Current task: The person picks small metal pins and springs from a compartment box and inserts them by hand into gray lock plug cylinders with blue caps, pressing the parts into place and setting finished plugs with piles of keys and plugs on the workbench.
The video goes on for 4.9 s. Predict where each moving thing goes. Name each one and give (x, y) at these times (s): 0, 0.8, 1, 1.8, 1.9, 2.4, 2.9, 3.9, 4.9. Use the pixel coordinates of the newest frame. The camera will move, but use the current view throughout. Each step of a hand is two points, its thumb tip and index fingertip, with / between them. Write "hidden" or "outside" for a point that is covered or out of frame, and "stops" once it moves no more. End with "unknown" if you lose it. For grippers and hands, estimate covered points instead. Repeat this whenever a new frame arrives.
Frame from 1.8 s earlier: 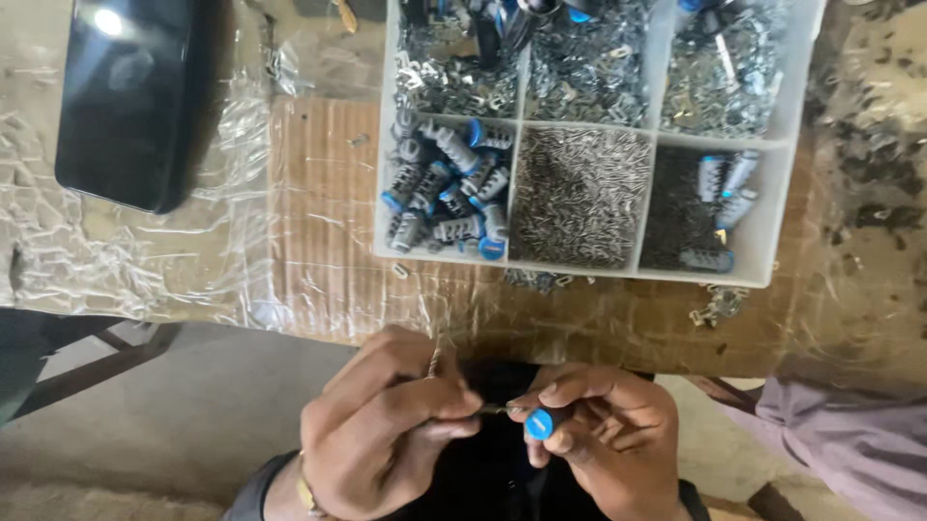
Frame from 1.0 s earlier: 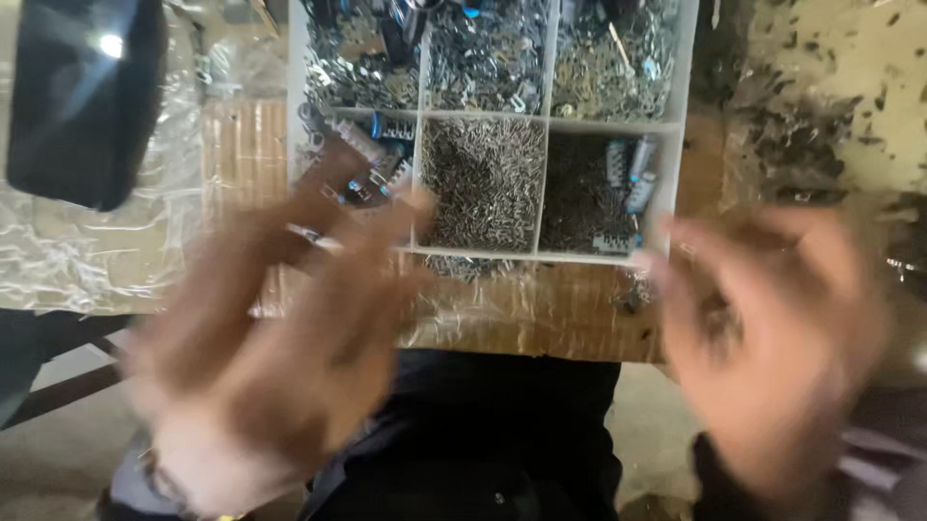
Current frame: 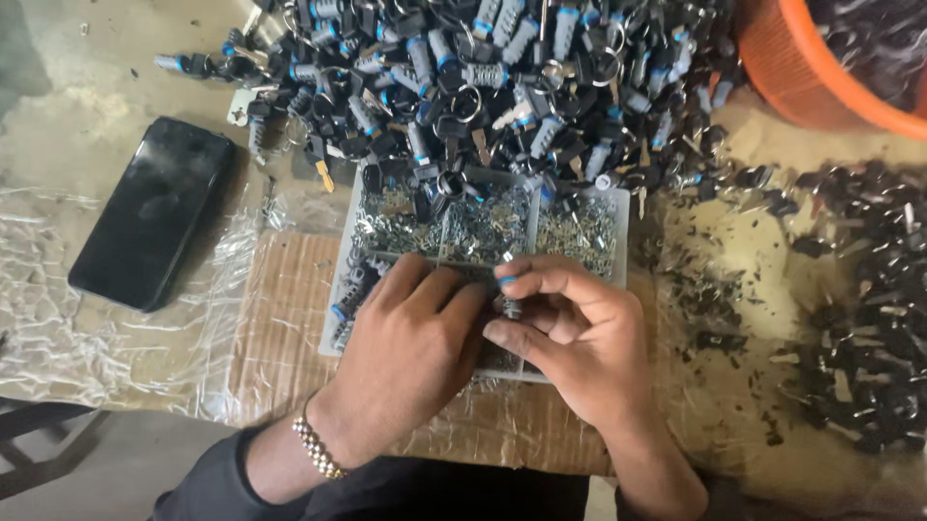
gray lock plug with blue cap: (508, 295) (580, 238) (537, 305) (506, 304) (503, 306) (508, 306) (509, 306) (522, 289) (507, 300)
left hand: (469, 335)/(471, 308) (490, 318)/(485, 301) (491, 319)/(487, 300) (480, 335)/(477, 309) (478, 338)/(479, 309) (482, 333)/(479, 309) (482, 328)/(474, 308) (485, 328)/(475, 310) (482, 336)/(484, 309)
right hand: (499, 327)/(511, 291) (587, 294)/(672, 107) (525, 331)/(527, 254) (500, 340)/(502, 283) (501, 344)/(502, 283) (500, 340)/(503, 284) (501, 337)/(503, 281) (512, 322)/(564, 209) (498, 331)/(531, 226)

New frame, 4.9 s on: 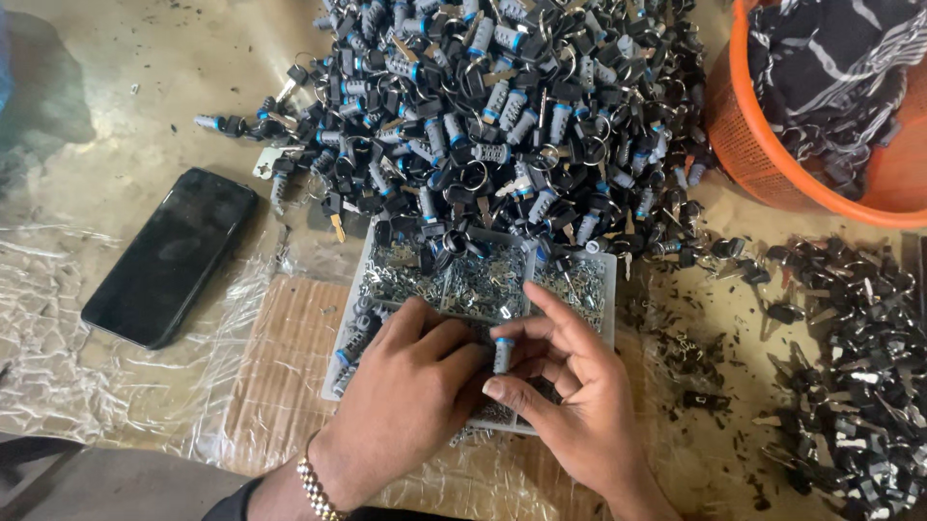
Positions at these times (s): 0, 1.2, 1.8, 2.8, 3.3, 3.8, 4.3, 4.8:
gray lock plug with blue cap: (503, 355) (483, 360) (494, 351) (527, 368) (515, 372) (519, 378) (517, 375) (532, 354)
left hand: (477, 389)/(480, 362) (451, 369)/(463, 348) (472, 370)/(478, 350) (494, 371)/(496, 350) (493, 379)/(495, 361) (491, 384)/(497, 366) (484, 386)/(493, 373) (491, 368)/(484, 353)
right hand: (492, 385)/(527, 286) (472, 398)/(489, 324) (485, 381)/(500, 323) (527, 383)/(541, 349) (532, 385)/(531, 362) (530, 387)/(534, 360) (525, 389)/(533, 360) (531, 375)/(544, 334)

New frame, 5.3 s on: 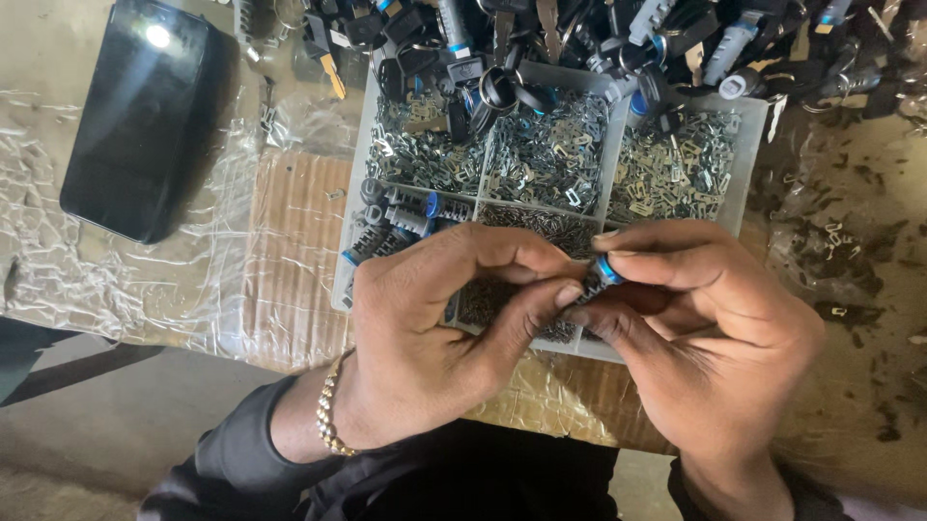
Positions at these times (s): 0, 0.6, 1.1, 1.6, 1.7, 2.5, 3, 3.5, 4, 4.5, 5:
gray lock plug with blue cap: (598, 278) (593, 282) (592, 284) (554, 319) (543, 337) (606, 281) (593, 297) (599, 276) (578, 293) (592, 269) (624, 249)
left hand: (562, 278)/(545, 249) (562, 288)/(527, 262) (551, 289)/(536, 266) (545, 341)/(512, 312) (537, 359)/(509, 325) (564, 299)/(556, 277) (560, 316)/(553, 288) (544, 288)/(562, 266) (538, 313)/(554, 296) (574, 289)/(571, 253) (546, 274)/(546, 258)
right hand: (594, 296)/(625, 258) (579, 304)/(611, 259) (583, 299)/(612, 254) (556, 334)/(565, 305) (544, 350)/(551, 320) (606, 298)/(632, 258) (596, 295)/(624, 254) (603, 295)/(629, 251) (583, 303)/(603, 281) (590, 284)/(612, 246) (613, 275)/(644, 216)

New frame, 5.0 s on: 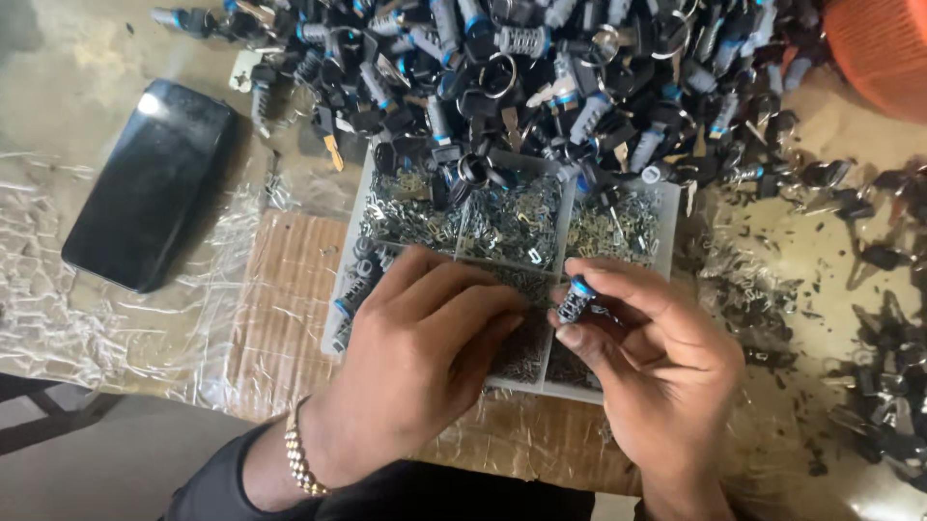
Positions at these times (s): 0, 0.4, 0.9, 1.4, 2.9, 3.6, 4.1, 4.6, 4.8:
gray lock plug with blue cap: (575, 301) (554, 322) (543, 312) (531, 300) stops
gray lock plug with blue cap: hidden hidden hidden hidden (643, 288) (745, 286) (569, 311) (567, 326) (565, 339)
left hand: (513, 322)/(512, 308) (524, 330)/(525, 301) (528, 319)/(521, 292) (490, 332)/(491, 289) (511, 307)/(525, 266) (520, 303)/(535, 283) (485, 336)/(481, 320) (527, 345)/(519, 321) (530, 340)/(525, 318)
right hand: (570, 325)/(591, 276) (559, 343)/(581, 306) (575, 323)/(608, 271) (586, 313)/(612, 278) (671, 300)/(661, 265) (758, 310)/(756, 273) (570, 333)/(589, 274) (554, 352)/(584, 298) (552, 359)/(576, 307)

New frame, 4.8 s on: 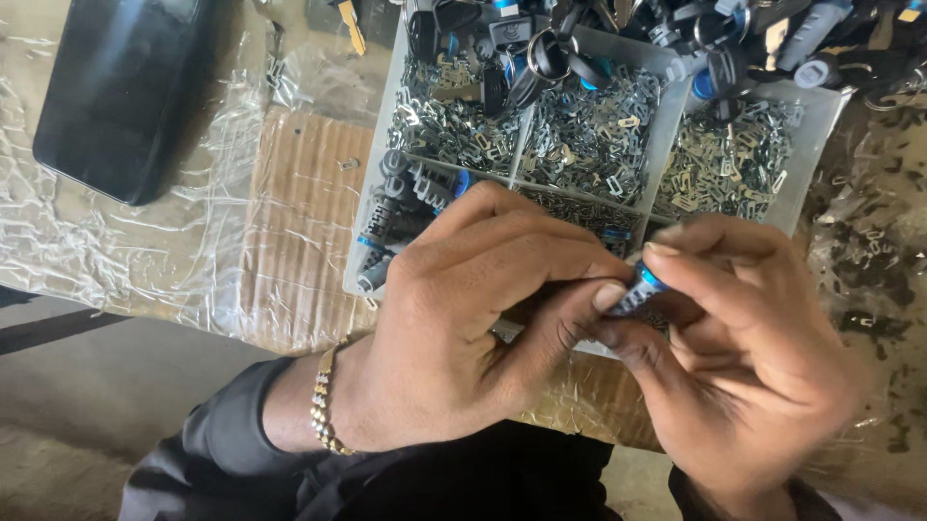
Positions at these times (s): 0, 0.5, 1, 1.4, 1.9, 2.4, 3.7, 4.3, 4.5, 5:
gray lock plug with blue cap: (640, 289) (652, 287) (647, 291) (640, 289) (643, 295) (670, 268) (648, 289) (644, 302) (644, 312) (664, 277)
left hand: (607, 294)/(605, 267) (619, 317)/(613, 284) (610, 312)/(609, 280) (616, 307)/(611, 275) (596, 299)/(602, 271) (573, 258)/(562, 239) (602, 301)/(599, 272) (601, 318)/(590, 299) (597, 331)/(585, 309) (576, 272)/(590, 250)
right hand: (618, 310)/(664, 252) (632, 325)/(690, 265) (635, 324)/(683, 272) (622, 316)/(670, 279) (642, 315)/(691, 266) (648, 288)/(710, 234) (639, 302)/(686, 252) (621, 324)/(675, 281) (617, 328)/(679, 290) (649, 297)/(705, 251)

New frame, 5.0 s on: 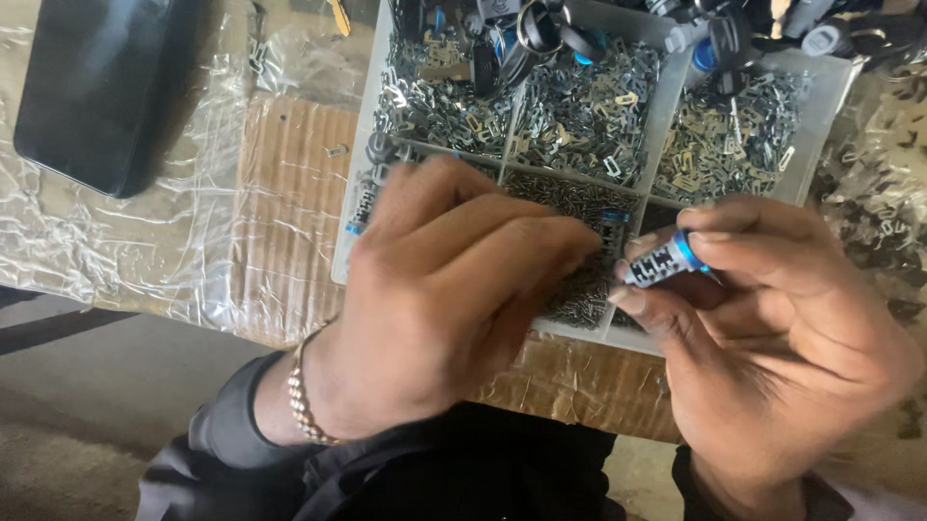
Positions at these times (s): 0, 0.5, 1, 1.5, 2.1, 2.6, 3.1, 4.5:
gray lock plug with blue cap: (665, 260) (645, 288) (627, 282) (564, 193) (582, 200) (572, 210) stops
gray lock plug with blue cap: (686, 230) (686, 230) (688, 235) (690, 239) (732, 238) (676, 240) (665, 248) (646, 275)
left hand: (571, 256)/(586, 232) (585, 312)/(580, 283) (599, 303)/(598, 255) (566, 236)/(555, 201) (570, 251)/(569, 215) (525, 270)/(528, 249) (588, 289)/(572, 258) (587, 303)/(588, 277)
right hand: (650, 282)/(708, 232) (620, 311)/(681, 266) (612, 293)/(676, 254) (684, 278)/(724, 237) (741, 255)/(774, 237) (705, 245)/(724, 203) (671, 279)/(691, 218) (627, 294)/(677, 259)

